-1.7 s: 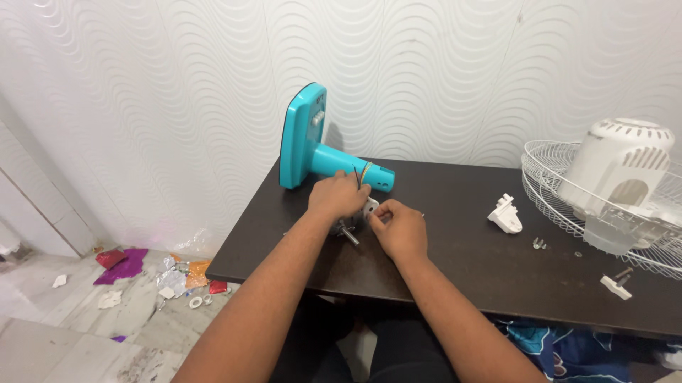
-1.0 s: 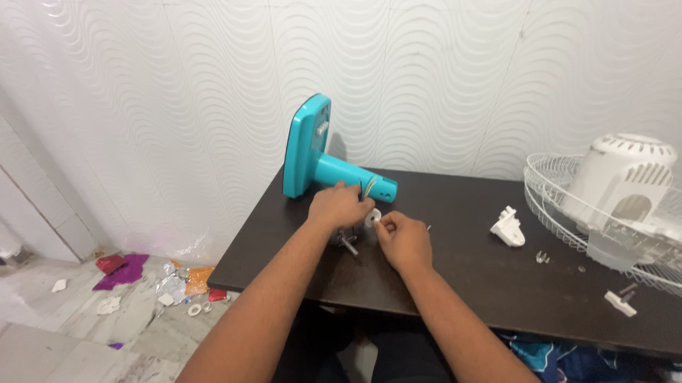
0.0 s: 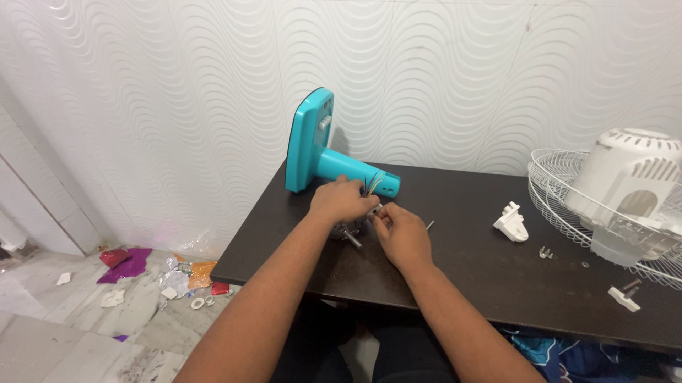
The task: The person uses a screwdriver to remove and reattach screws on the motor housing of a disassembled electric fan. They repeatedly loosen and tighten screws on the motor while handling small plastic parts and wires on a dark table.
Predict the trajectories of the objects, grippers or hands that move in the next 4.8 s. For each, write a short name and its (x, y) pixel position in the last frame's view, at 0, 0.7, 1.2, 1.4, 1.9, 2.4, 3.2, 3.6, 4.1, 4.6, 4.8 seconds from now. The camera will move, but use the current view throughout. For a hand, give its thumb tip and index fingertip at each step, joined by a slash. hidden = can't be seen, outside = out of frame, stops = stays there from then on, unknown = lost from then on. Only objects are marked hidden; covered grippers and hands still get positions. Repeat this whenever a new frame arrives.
right hand: (372, 218)/(381, 221) (374, 216)/(378, 214) (380, 213)/(387, 218) (381, 214)/(387, 220) (371, 225)/(378, 230) (376, 215)/(386, 215) (379, 214)/(387, 217) (372, 217)/(379, 205) stops

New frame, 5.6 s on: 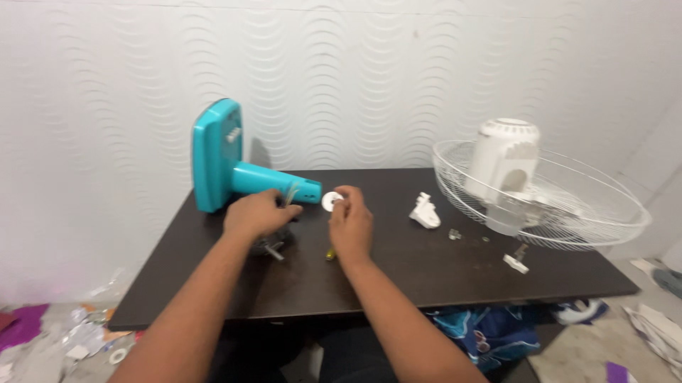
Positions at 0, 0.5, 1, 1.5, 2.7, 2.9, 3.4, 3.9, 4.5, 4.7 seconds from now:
round white plastic gear: (331, 201) (339, 199) (357, 205) hidden hidden hidden (352, 213) (348, 246) (349, 250) (354, 260)
left hand: (300, 211)/(277, 206) (300, 210)/(284, 205) (299, 212)/(284, 207) (290, 202)/(277, 209) (288, 201)/(274, 210) stops
right hand: (342, 202)/(339, 192) (332, 199)/(340, 198) (364, 210)/(356, 197) (375, 209)/(372, 221) (348, 227)/(365, 207) (348, 228)/(357, 209) (351, 210)/(354, 209) (359, 232)/(357, 233) (345, 256)/(349, 239) (352, 264)/(355, 246)

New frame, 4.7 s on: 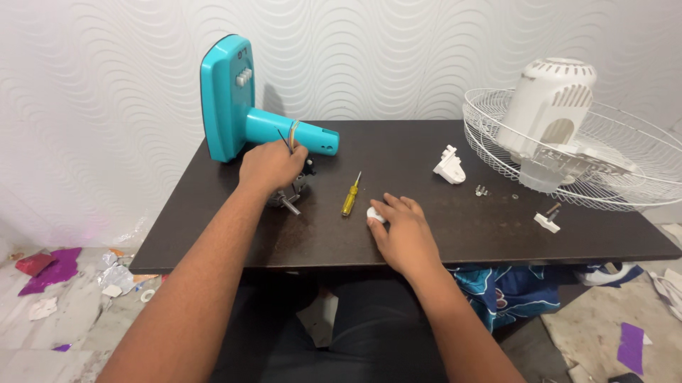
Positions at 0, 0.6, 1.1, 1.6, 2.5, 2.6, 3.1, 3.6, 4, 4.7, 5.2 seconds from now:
round white plastic gear: (375, 215) (483, 225) (499, 227) (526, 218) stops
yellow screwdriver: (352, 196) (352, 196) (352, 196) (352, 196) (352, 196) (352, 196) (352, 196) (355, 184) (350, 168) (347, 173) (360, 174)
left hand: (300, 150)/(293, 161) (302, 148)/(284, 161) (298, 148)/(287, 160) (303, 154)/(291, 158) (294, 147)/(294, 151) (292, 149)/(295, 150) (289, 144)/(293, 146) (282, 139)/(292, 148) (297, 140)/(304, 153) (323, 167)/(323, 173) (306, 170)/(310, 172)
right hand: (371, 220)/(374, 201) (479, 229)/(487, 214) (491, 246)/(497, 228) (475, 231)/(493, 220) (462, 262)/(474, 260) (431, 272)/(437, 272) (339, 179)/(361, 171) (353, 190)/(357, 177) (356, 170)/(355, 158) (349, 162)/(354, 183) (340, 171)/(350, 177)

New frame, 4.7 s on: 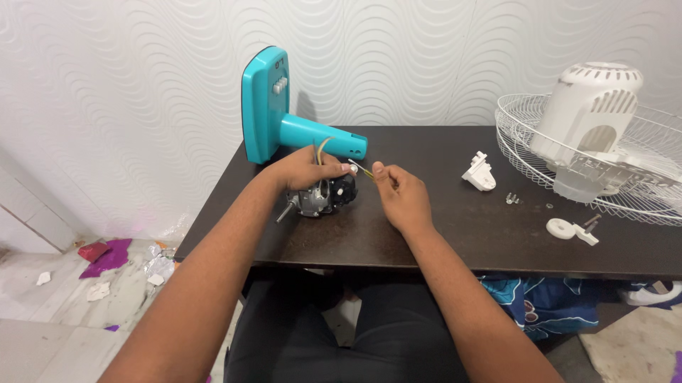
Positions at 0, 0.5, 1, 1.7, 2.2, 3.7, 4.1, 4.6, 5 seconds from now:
metal fan motor: (321, 195) (321, 194) (327, 202) (318, 193) (317, 198) (317, 179) stops
yellow screwdriver: (372, 176) (384, 177) (366, 186) (365, 209) (362, 204) (347, 208) stops
left hand: (349, 170)/(350, 175) (333, 172)/(337, 174) (340, 188)/(346, 188) (331, 168)/(324, 165) (343, 169)/(332, 165) (321, 151)/(319, 156) (321, 151)/(319, 156) (323, 153)/(317, 153) (322, 153)/(315, 148)
right hand: (375, 165)/(380, 185) (365, 173)/(376, 179) (361, 188)/(354, 166) (345, 219)/(327, 213) (344, 207)/(329, 209) (337, 205)/(342, 203) (334, 203)/(339, 210) stops

